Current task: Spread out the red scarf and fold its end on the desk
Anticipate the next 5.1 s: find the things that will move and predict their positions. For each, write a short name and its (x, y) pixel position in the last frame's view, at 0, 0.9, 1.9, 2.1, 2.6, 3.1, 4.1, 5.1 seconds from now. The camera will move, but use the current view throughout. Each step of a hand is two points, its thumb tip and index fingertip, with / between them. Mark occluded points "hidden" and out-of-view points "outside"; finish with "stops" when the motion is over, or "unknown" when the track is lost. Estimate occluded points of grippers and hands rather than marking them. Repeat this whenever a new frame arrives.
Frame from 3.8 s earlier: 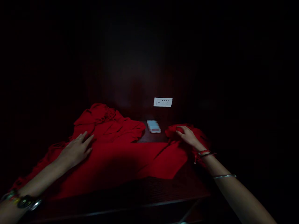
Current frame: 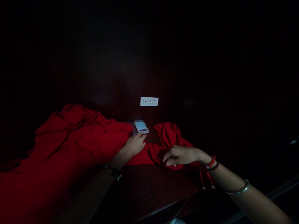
red fringed scarf: (100, 146) (104, 146) (106, 150) (104, 149) (109, 134) (104, 153) (84, 155) (82, 155)
left hand: (144, 145)/(145, 139) (141, 152)/(147, 143) (113, 130)/(110, 133) (109, 131)/(107, 133) (96, 114)/(98, 117) unknown
right hand: (168, 159)/(163, 160) (214, 107)/(212, 106) (166, 147)/(165, 147) (166, 141)/(165, 142) (203, 91)/(201, 91) (155, 140)/(152, 134) (151, 140)/(148, 136) (162, 144)/(156, 136)

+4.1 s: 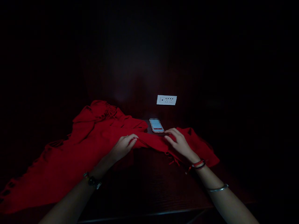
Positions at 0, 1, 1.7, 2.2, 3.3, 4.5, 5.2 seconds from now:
red fringed scarf: (105, 143) (103, 143) (109, 140) (104, 142) (114, 139) (112, 146) (124, 144)
left hand: (136, 139)/(139, 141) (135, 147)/(139, 140) (131, 142)/(136, 130) (110, 139)/(110, 120) (115, 127)/(118, 124) (97, 123)/(94, 120) (135, 129)/(136, 123)
right hand: (165, 139)/(163, 135) (177, 145)/(171, 136) (157, 152)/(150, 147) (168, 143)/(163, 139) unknown

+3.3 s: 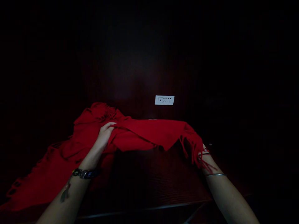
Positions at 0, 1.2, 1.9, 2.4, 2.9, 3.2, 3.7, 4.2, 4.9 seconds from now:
red fringed scarf: (114, 138) (112, 145) (124, 143) (117, 144) (112, 143) (108, 144) (110, 144) (113, 143) (114, 142)
left hand: (115, 126)/(118, 124) (98, 123)/(95, 121) (134, 128)/(135, 123) (138, 129)/(140, 129) (135, 136)/(140, 135) (144, 154)/(146, 150) (140, 144)/(143, 143) (150, 146)/(149, 148) (147, 152)/(155, 151)

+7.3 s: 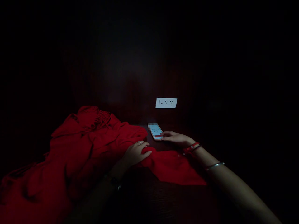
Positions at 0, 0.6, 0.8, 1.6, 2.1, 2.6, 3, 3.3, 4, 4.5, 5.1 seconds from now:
red fringed scarf: (100, 156) (100, 164) (97, 165) (115, 179) (118, 177) (106, 185) (108, 200) (108, 177) (113, 174) (115, 172) (117, 162)
left hand: (150, 151)/(149, 147) (155, 167)/(154, 157) (153, 171)/(155, 163) (152, 173)/(152, 162) (126, 155)/(125, 149) (173, 210)/(173, 159) (203, 156)/(202, 136) (163, 142)/(166, 136) (138, 150)/(140, 146) unknown
right hand: (161, 139)/(160, 134) (182, 157)/(177, 147) (180, 159)/(172, 152) (241, 118)/(234, 118) (235, 121)/(226, 122) (225, 116)/(218, 117) (234, 105)/(225, 108) (228, 112)/(221, 113) (227, 109)/(223, 112) (217, 123)/(218, 128) (209, 130)/(208, 133)

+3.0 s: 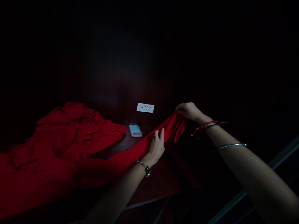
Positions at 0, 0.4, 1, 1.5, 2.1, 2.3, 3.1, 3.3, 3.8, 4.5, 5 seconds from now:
red fringed scarf: (91, 156) (93, 145) (96, 144) (98, 141) (99, 142) (94, 145) (97, 141) (98, 140) (99, 135) (99, 140) (79, 144)
left hand: (161, 143)/(162, 130) (134, 129)/(137, 127) (115, 131)/(117, 131) unknown
right hand: (179, 111)/(175, 112) (177, 115)/(175, 115) (179, 114)/(177, 116) (171, 121)/(172, 125) (168, 127)/(169, 130) (167, 127)/(166, 130) (167, 132)/(166, 133) (169, 131)/(167, 131) (173, 129)/(172, 131) (168, 132)/(167, 135) (159, 144)/(158, 143)

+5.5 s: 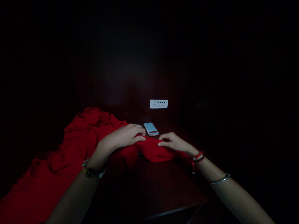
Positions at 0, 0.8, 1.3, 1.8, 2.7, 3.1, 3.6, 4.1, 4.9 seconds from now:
red fringed scarf: (98, 151) (104, 152) (105, 142) (114, 143) (115, 138) (114, 142) (107, 150) (106, 153) (110, 151)
left hand: (146, 138)/(144, 141) (136, 132)/(133, 134) (129, 118)/(130, 118) unknown
right hand: (158, 145)/(159, 146) (176, 151)/(179, 155) (188, 115)/(187, 116) (189, 124)/(194, 128) (200, 101)/(205, 103) (189, 120)/(191, 122) (199, 151)/(193, 151) (164, 157)/(159, 148) (184, 137)/(184, 138)

